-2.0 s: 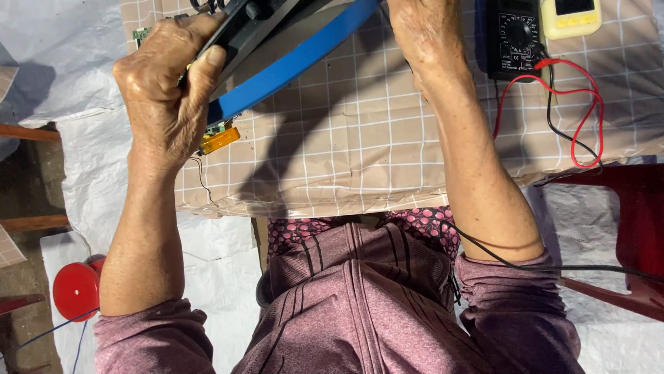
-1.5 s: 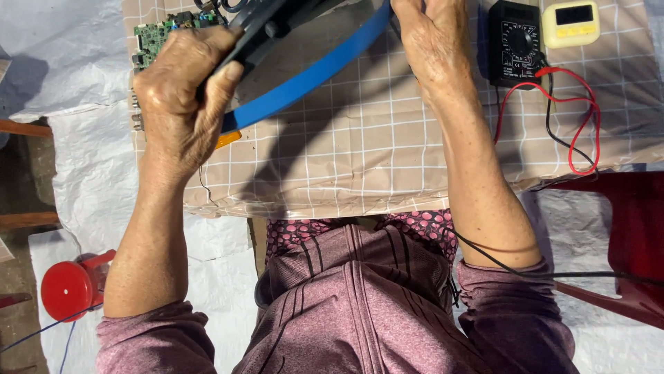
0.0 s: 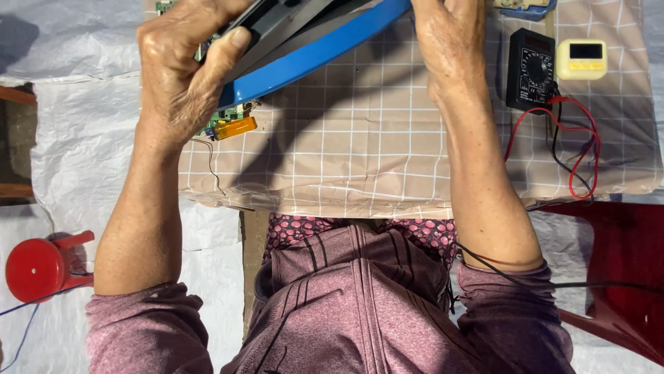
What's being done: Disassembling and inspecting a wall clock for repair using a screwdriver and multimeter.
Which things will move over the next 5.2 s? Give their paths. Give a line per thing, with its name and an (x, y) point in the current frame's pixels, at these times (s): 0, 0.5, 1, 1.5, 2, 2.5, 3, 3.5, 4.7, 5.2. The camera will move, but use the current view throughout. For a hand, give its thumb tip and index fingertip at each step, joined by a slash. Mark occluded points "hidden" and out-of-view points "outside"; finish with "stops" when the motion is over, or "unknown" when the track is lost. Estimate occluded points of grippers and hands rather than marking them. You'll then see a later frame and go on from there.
round wall clock with black back and blue rim: (301, 31) (318, 40) (334, 65) (332, 79) (324, 72) (338, 64) (328, 64) (321, 66) (306, 65) (306, 65)
black and orange screwdriver: hidden (444, 102) (444, 102) (444, 102) (444, 102) (444, 102) (444, 102) (444, 102) (451, 87) (437, 80)
left hand: (244, 25)/(257, 3) (277, 62)/(287, 38) (374, 129)/(360, 99) (385, 143)/(381, 124) (377, 159)/(361, 133) (301, 159)/(287, 132) (357, 159)/(348, 137) (363, 157)/(352, 135) (299, 159)/(290, 145) (299, 158)/(289, 145)

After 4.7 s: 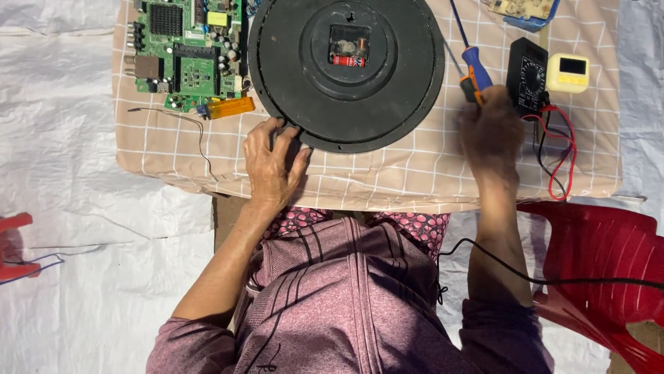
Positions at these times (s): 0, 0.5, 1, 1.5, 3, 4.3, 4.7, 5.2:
blue screwdriver with orange cap: (474, 62) (474, 62) (474, 62) (470, 56) (472, 34) (425, 95) hidden (481, 122)
black and orange screwdriver: (468, 87) (467, 80) (474, 59) (464, 61) stops
left hand: (307, 148)/(297, 132) (308, 147)/(297, 132) (306, 142)/(295, 130) (304, 142)/(294, 130) (337, 137)/(325, 127) (332, 136)/(324, 128) (341, 138)/(341, 125) (405, 134)/(421, 120)
right hand: (468, 105)/(482, 100) (467, 89)/(480, 81) (478, 78)/(483, 63) (475, 71)/(491, 68) (532, 73)/(539, 58) (404, 135)/(419, 128) (398, 104)/(445, 87) (430, 139)/(401, 85)

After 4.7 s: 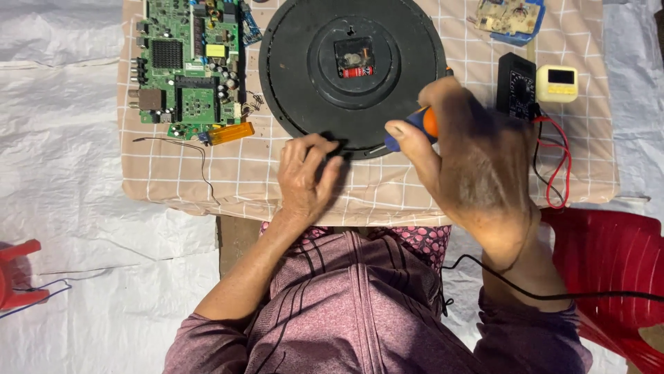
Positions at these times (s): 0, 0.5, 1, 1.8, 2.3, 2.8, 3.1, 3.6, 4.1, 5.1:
blue screwdriver with orange cap: (412, 128) (405, 135) (415, 124) (389, 125) (395, 100) (404, 96) (404, 99) (411, 103) (428, 100) (428, 113)
left hand: (336, 157)/(336, 145) (395, 154)/(411, 140) (398, 146)/(419, 126) (382, 144)/(401, 124) (381, 138)/(396, 115) (383, 130)/(402, 111) (387, 138)/(402, 113) (388, 135)/(405, 112) (345, 117)/(355, 104) (327, 148)/(319, 141)
right hand: (387, 127)/(430, 109) (419, 158)/(388, 110) (413, 136)/(407, 105) (395, 131)/(376, 97) (369, 108)/(402, 93) (382, 108)/(394, 60) (379, 96)/(405, 82) (384, 107)/(412, 84) (411, 101)/(433, 72) (409, 117)/(427, 65)

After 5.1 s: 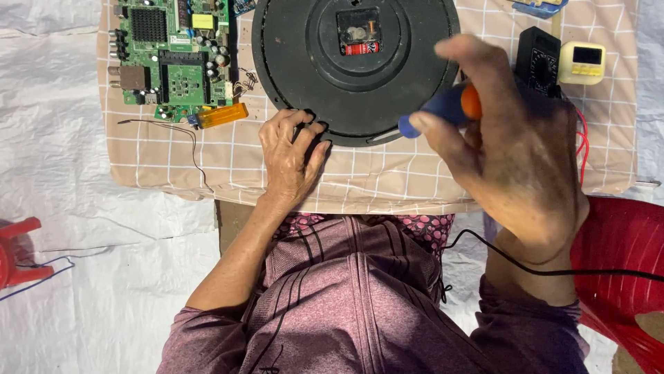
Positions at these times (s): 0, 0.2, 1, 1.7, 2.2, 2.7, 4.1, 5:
blue screwdriver with orange cap: (443, 110) (428, 125) (403, 144) (419, 127) (406, 111) (398, 108) (405, 97) (390, 115)
left hand: (327, 138)/(320, 130) (327, 138)/(321, 129) (347, 130)/(354, 98) (416, 158)/(420, 124) (417, 142)/(428, 117) (402, 128)/(431, 93) (407, 139)/(419, 118) (402, 142)/(420, 117)
right hand: (420, 114)/(446, 54) (431, 147)/(419, 85) (440, 156)/(380, 124) (410, 144)/(473, 127) (438, 94)/(442, 111) (428, 89)/(402, 92) (379, 108)/(443, 92) (397, 112)/(398, 88)

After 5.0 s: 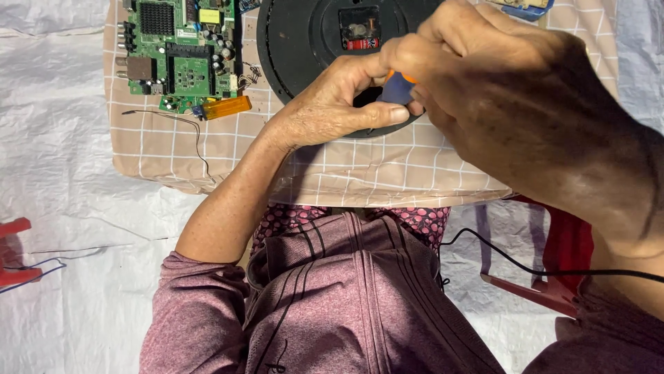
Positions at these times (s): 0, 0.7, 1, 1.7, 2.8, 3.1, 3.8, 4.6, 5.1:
blue screwdriver with orange cap: (398, 85) (396, 82) (404, 72) (401, 78) (394, 85) (397, 78) (400, 72) (393, 70) (402, 80)
left hand: (410, 111)/(425, 89) (409, 109)/(429, 81) (406, 109)/(406, 98) (411, 110)/(422, 90) (407, 112)/(427, 76) (404, 108)/(416, 91) (403, 109)/(407, 96) (403, 107)/(413, 89) (410, 109)/(426, 86)
right hand: (406, 79)/(406, 57) (399, 83)/(429, 68) (378, 78)/(444, 72) (398, 81)/(445, 76) (417, 71)/(414, 74) (398, 74)/(433, 74) (385, 84)/(434, 74) (374, 83)/(424, 69) (416, 66)/(414, 78)

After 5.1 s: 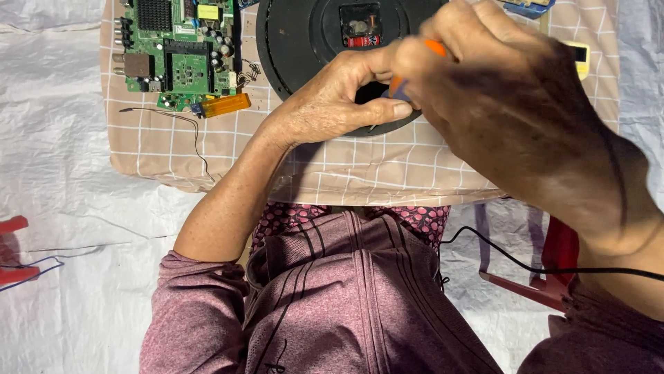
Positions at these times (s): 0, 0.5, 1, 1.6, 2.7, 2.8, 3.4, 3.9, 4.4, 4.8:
blue screwdriver with orange cap: (405, 79) (398, 79) (410, 70) (403, 89) (419, 81) (415, 83) (423, 57) (416, 66) (403, 95) (409, 93)
left hand: (412, 107)/(429, 85) (410, 109)/(414, 96) (409, 110)/(409, 101) (415, 114)/(420, 93) (425, 119)/(421, 107) (422, 113)/(412, 111) (413, 104)/(424, 81) (406, 112)/(411, 93) (408, 122)/(423, 107) (415, 122)/(416, 105)
right hand: (419, 64)/(417, 77) (405, 87)/(401, 56) (379, 81)/(448, 66) (426, 100)/(395, 59) (409, 76)/(449, 70) (418, 96)/(407, 48) (398, 46)/(448, 32) (381, 74)/(449, 61) (440, 93)/(413, 98) (444, 92)/(411, 76)

